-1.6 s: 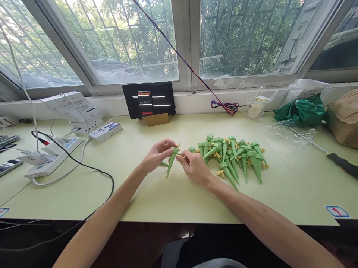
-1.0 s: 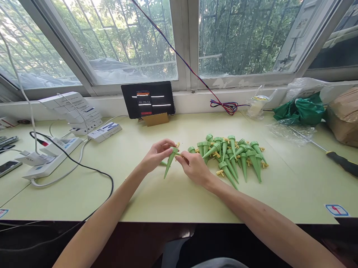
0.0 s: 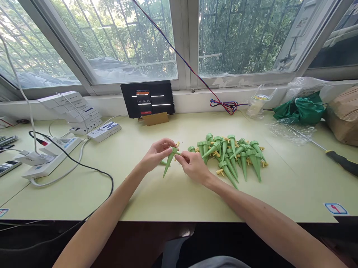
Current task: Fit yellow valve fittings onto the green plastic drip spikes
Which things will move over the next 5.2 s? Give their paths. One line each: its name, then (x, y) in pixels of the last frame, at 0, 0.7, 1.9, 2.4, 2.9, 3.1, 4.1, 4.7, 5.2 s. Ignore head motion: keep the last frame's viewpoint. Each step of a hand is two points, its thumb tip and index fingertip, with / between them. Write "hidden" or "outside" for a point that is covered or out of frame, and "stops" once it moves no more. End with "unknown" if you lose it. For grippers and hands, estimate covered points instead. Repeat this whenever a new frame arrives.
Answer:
green plastic drip spike: (169, 161) (171, 160) (172, 159) (172, 159) (172, 159) (173, 160) (178, 155) (199, 141) (206, 142)
left hand: (173, 149)/(176, 148) (174, 149)/(176, 147) (174, 148)/(174, 146) (174, 149)/(174, 146) (175, 149)/(175, 148) (175, 151)/(176, 149) (168, 145)/(170, 152) (168, 148)/(166, 156) (160, 141)/(156, 151)
right hand: (176, 156)/(183, 166) (177, 154)/(180, 160) (180, 152)/(181, 158) (180, 152)/(181, 160) (178, 152)/(178, 157) (175, 156)/(176, 155) (178, 158)/(173, 148) (196, 140)/(194, 134) (201, 140)/(201, 135)

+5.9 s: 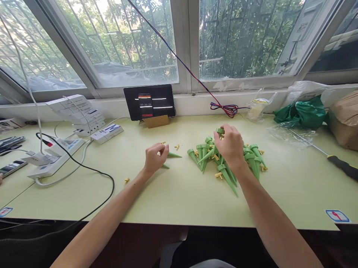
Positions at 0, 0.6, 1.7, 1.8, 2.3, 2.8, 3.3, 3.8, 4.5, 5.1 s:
green plastic drip spike: (222, 138) (224, 141) (224, 146) (224, 146) (223, 147) stops
green plastic drip spike: (164, 166) (164, 166) (164, 166) (164, 166) (164, 166) (164, 166) (164, 166) (148, 164) (156, 166) (158, 166)
left hand: (168, 146)/(165, 157) (168, 147)/(166, 157) (172, 148)/(167, 158) (172, 148)/(167, 159) (171, 148)/(167, 159) (157, 144)/(154, 153) (135, 167)/(135, 172) (153, 149)/(155, 152) (162, 147)/(160, 156) (162, 150)/(159, 157)
right hand: (216, 133)/(219, 131) (220, 136)/(222, 134) (217, 137)/(222, 132) (218, 136)/(222, 132) (219, 129)/(220, 126) (168, 178)/(169, 182) (171, 178)/(171, 181) (169, 172)/(166, 172) (174, 173)/(167, 175) (177, 171)/(167, 172)

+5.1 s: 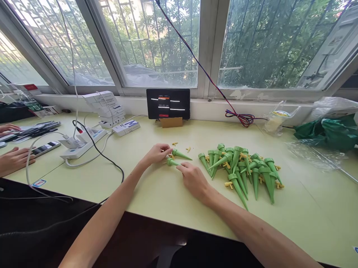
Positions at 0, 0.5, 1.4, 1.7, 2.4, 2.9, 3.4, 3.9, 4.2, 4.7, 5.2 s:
green plastic drip spike: (173, 163) (175, 163) (180, 164) (181, 163) (181, 159) (180, 155) (180, 154) (181, 159) stops
yellow valve fitting: hidden hidden hidden (168, 155) (171, 140) (176, 144) (177, 146) (181, 150) (182, 151) (186, 155) (185, 158)
left hand: (174, 150)/(170, 155) (173, 157)/(171, 157) (172, 156)/(169, 158) (170, 154)/(166, 155) (171, 142)/(172, 141) (176, 144)/(178, 147) (178, 145)/(179, 146) (181, 148)/(182, 149) (182, 148)/(181, 150) (187, 154)/(187, 157) (185, 152)/(182, 154)
right hand: (185, 171)/(176, 171) (185, 170)/(179, 170) (183, 176)/(181, 179) (183, 175)/(180, 177) (183, 169)/(177, 168) (183, 166)/(176, 165) (181, 166)/(175, 165) (180, 166)/(176, 161) (181, 163)/(180, 155) (187, 156)/(186, 156) (188, 156)/(185, 160)

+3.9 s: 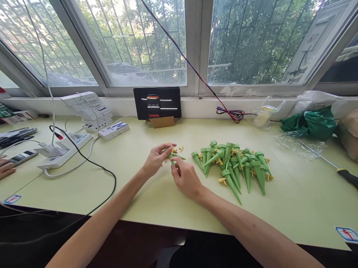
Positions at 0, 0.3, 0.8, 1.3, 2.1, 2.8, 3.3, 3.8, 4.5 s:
green plastic drip spike: (173, 160) (173, 161) (174, 164) (174, 163) (168, 163) (166, 163) (167, 163) (168, 164) (171, 161)
yellow valve fitting: (174, 150) (174, 151) (179, 155) (178, 158) stops
left hand: (173, 148)/(175, 149) (174, 148)/(174, 151) (179, 155)/(180, 158) (177, 153)/(175, 154) (175, 151)/(170, 154) (175, 152)/(177, 156) (175, 152)/(177, 154) (176, 152)/(173, 157) (174, 151)/(174, 154)
right hand: (173, 167)/(169, 162) (174, 164)/(173, 156) (180, 157)/(179, 156) (180, 156)/(178, 160) (183, 155)/(179, 159) (181, 157)/(179, 161) (181, 157)/(178, 159) (179, 158)/(177, 162) (181, 157)/(178, 158)

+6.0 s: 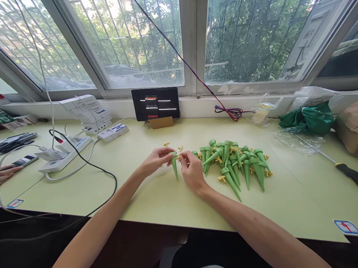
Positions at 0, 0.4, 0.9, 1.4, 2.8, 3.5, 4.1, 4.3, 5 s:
right hand: (181, 157)/(178, 158) (180, 157)/(178, 159) (180, 157)/(180, 162) (179, 157)/(181, 164) (181, 157)/(180, 165) (180, 157)/(182, 167) stops

